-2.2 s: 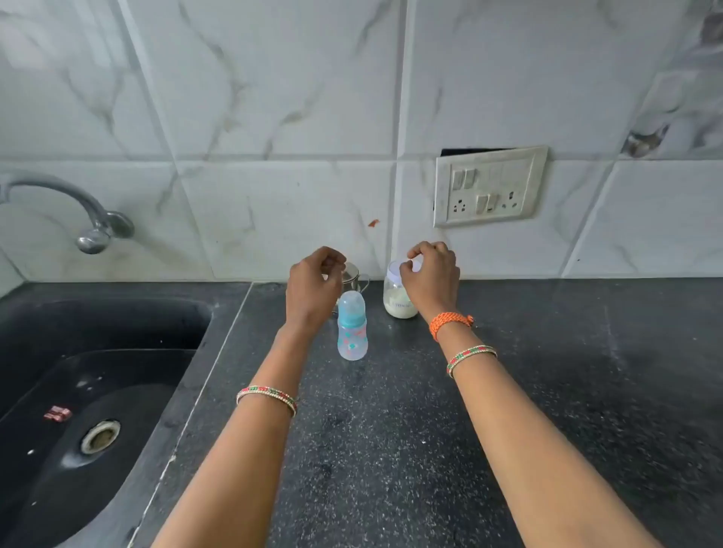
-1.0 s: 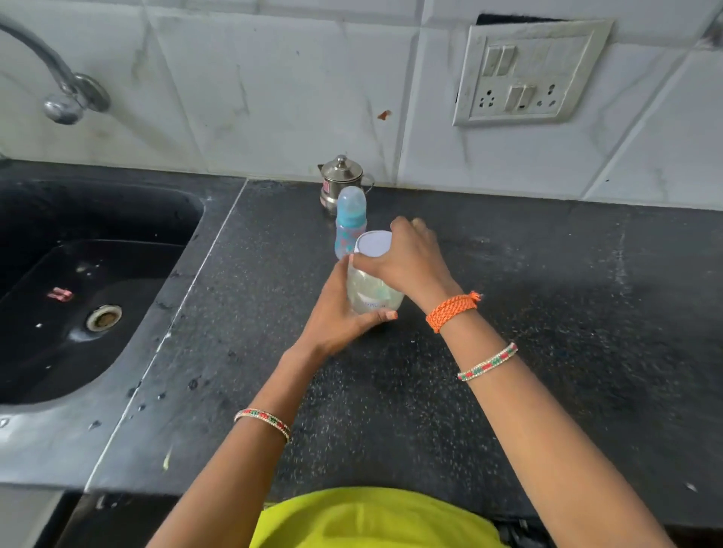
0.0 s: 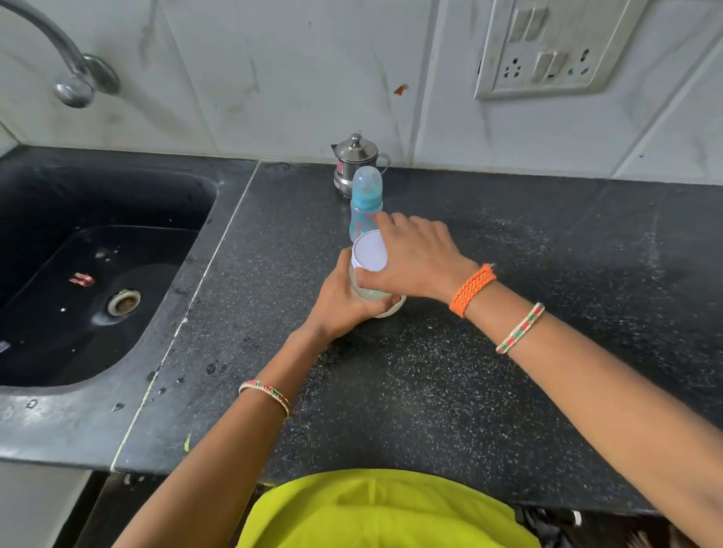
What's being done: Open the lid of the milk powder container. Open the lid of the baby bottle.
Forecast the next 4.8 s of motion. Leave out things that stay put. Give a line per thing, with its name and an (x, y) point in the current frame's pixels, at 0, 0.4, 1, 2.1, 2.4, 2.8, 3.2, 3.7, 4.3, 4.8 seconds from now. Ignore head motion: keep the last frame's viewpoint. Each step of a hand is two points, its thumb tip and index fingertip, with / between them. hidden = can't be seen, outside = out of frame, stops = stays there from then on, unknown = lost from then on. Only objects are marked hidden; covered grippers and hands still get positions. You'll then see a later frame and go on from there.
clear milk powder jar: (377, 292) (382, 308) (384, 296) (385, 296) (385, 296) (404, 286) (437, 244) (435, 231) stops
lavender round jar lid: (374, 251) (368, 253) (383, 264) (376, 258) (378, 266) (395, 248) (439, 206) (439, 285) (437, 291) (426, 300)
left hand: (399, 299)/(370, 244) (401, 296)/(374, 248) (400, 308)/(385, 262) (403, 307)/(376, 251) (404, 308)/(377, 249) (416, 304)/(380, 237) (442, 265)/(414, 215) (397, 284)/(380, 252) (370, 267)/(369, 247) (351, 236)/(331, 209)
right hand: (355, 268)/(381, 223) (343, 270)/(379, 239) (359, 260)/(370, 238) (377, 294)/(364, 227) (395, 293)/(339, 230) (391, 275)/(381, 232) (428, 236)/(424, 197) (405, 291)/(445, 266) (415, 270)/(424, 267) (343, 197)/(356, 172)

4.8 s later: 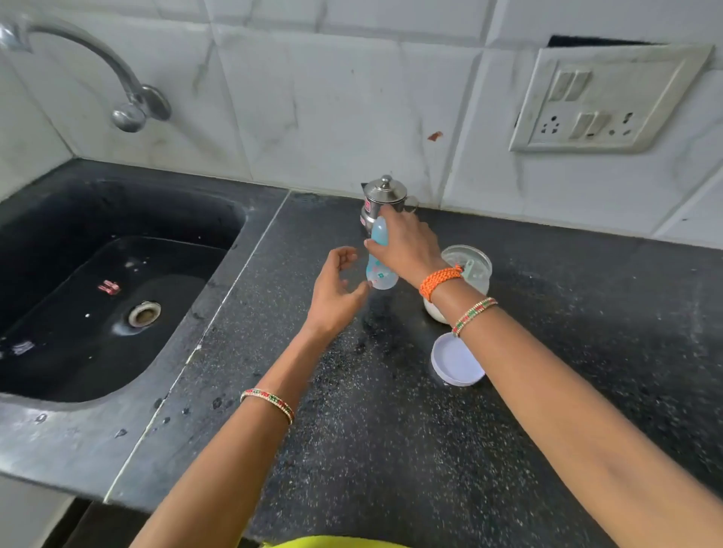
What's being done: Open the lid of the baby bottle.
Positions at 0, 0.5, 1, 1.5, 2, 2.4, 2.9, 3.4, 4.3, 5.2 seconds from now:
patterned baby bottle: (382, 270) (338, 352) (334, 349) (335, 347) (342, 309) (337, 337) (329, 323) (341, 292) (342, 339) (328, 321)
translucent bottle cap: (382, 232) (328, 310) (364, 274) hidden hidden hidden (370, 294) stops
teal bottle ring with nipple: (378, 245) (328, 327) (331, 319) (330, 318) (356, 287) (364, 295) (347, 265) (345, 245) (377, 299) (394, 343)
left hand: (373, 281)/(355, 250) (351, 344)/(346, 324) (351, 348)/(342, 317) (356, 347)/(345, 315) (359, 316)/(335, 295) (384, 328)/(361, 312) (358, 320)/(374, 296) (374, 274)/(351, 262) (378, 345)/(366, 318) (338, 302)/(320, 259)
right hand: (368, 240)/(384, 215) (327, 333)/(315, 313) (358, 289)/(369, 251) (333, 296)/(335, 289) (329, 267)/(358, 301) (350, 270)/(382, 308) (347, 279)/(339, 258) (337, 245)/(353, 238) (364, 279)/(392, 236) (391, 292)/(394, 278)

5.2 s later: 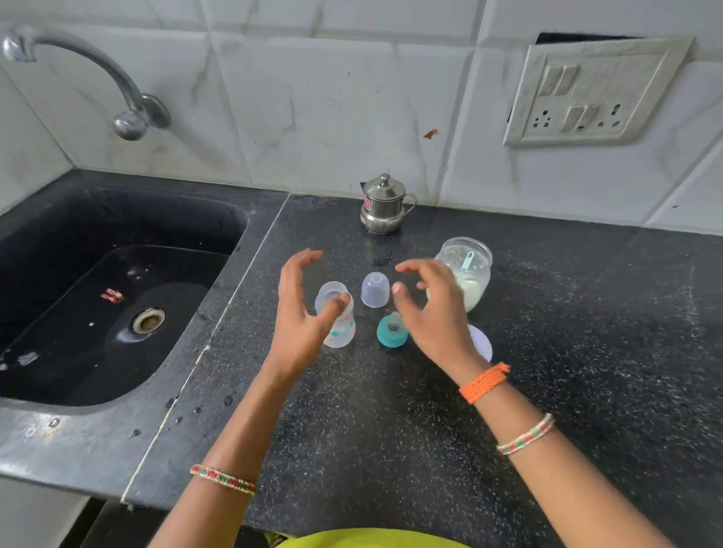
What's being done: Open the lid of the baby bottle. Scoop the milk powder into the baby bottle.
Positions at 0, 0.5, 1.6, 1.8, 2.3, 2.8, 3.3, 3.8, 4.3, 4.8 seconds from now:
mint green measuring scoop: (468, 262) hidden (463, 261) (463, 262) (459, 269) (470, 256) (474, 256) (454, 264) (459, 268) (479, 250)
left hand: (345, 294)/(325, 254) (439, 272)/(436, 240) (422, 278)/(421, 249) (419, 274)/(415, 244) (415, 269)/(406, 238) (412, 271)/(410, 243) (413, 272)/(414, 247) (422, 283)/(417, 245) (421, 284)/(416, 244) (413, 280)/(417, 245)
right hand: (396, 284)/(398, 269) (464, 251)/(476, 247) (476, 251)/(472, 250) (475, 253)/(472, 252) (464, 263)/(477, 270) (491, 241)/(490, 246) (498, 240)/(495, 246) (467, 254)/(460, 257) (473, 252)/(480, 257) (510, 233)/(505, 243)

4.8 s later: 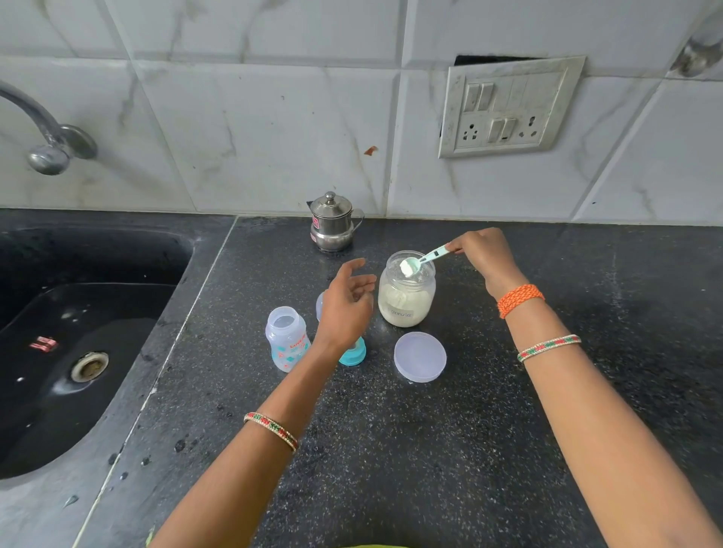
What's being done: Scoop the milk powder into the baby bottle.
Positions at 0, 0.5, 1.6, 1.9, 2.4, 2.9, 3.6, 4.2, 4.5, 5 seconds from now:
mint green measuring scoop: (424, 260) (366, 253) (297, 295) (285, 314) (289, 321) (290, 318) (296, 319) (417, 247) (423, 254) (404, 282)
left hand: (364, 296)/(364, 261) (256, 296)/(273, 279) (305, 355)/(285, 324) (303, 355)/(284, 326) (304, 360)/(286, 328) (301, 357)/(284, 329) (301, 360)/(284, 331) (321, 285)/(320, 264) (388, 277)/(384, 256) (383, 270)/(380, 250)
right hand: (449, 243)/(446, 252) (387, 236)/(384, 242) (308, 271)/(307, 275) (297, 316)/(291, 315) (317, 319)/(297, 317) (325, 325)/(302, 320) (321, 318)/(311, 314) (443, 236)/(448, 234) (451, 236)/(450, 236) (402, 261)/(418, 269)

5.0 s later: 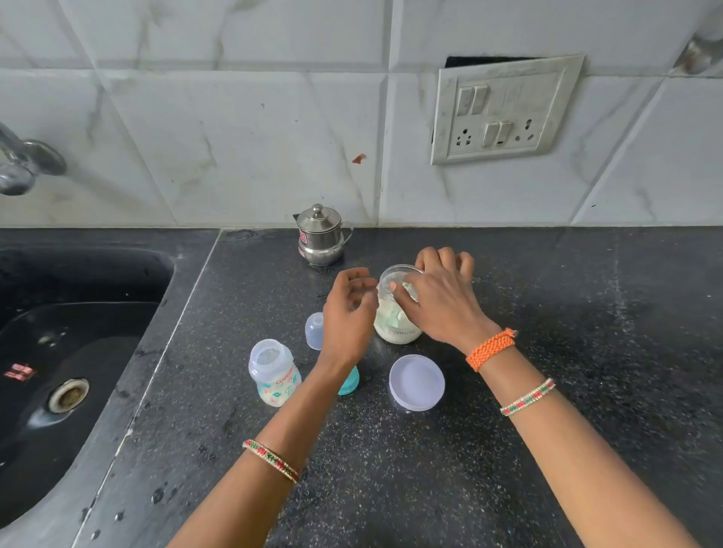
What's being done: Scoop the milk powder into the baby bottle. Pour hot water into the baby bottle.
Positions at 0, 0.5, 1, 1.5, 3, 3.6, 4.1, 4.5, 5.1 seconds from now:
small steel kettle: (320, 236) (320, 236) (320, 233) (326, 223) (322, 345) (314, 345) (310, 345) (309, 344) (311, 339)
left hand: (374, 295)/(371, 272) (287, 208)/(296, 194) (254, 232)/(264, 220) (241, 272)/(248, 256) (272, 410)/(261, 371) stops
right hand: (394, 282)/(412, 287) (382, 220)/(375, 214) (339, 233)/(345, 229) (360, 213)/(362, 209) (349, 306)/(343, 300) (336, 306)/(328, 300) (327, 301)/(320, 294) (321, 301)/(314, 287) (324, 293)/(316, 278)

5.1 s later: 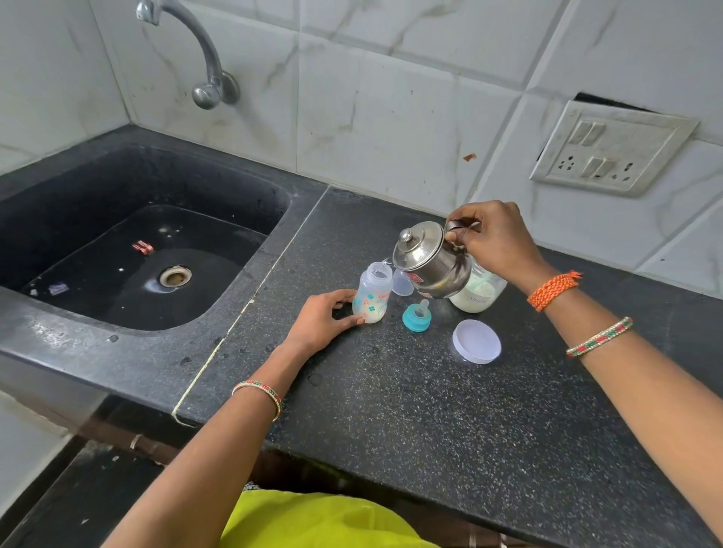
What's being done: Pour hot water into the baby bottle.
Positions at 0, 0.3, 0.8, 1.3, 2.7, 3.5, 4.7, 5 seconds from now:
small steel kettle: (433, 261) (433, 259) (439, 255) (448, 249) (451, 246) (441, 258) (449, 251) (446, 253)
right hand: (452, 231)/(447, 220) (452, 229)/(448, 215) (458, 223)/(455, 210) (467, 218)/(464, 209) (470, 213)/(469, 204) (453, 223)/(454, 210) (462, 215)/(463, 204) (457, 218)/(458, 206)

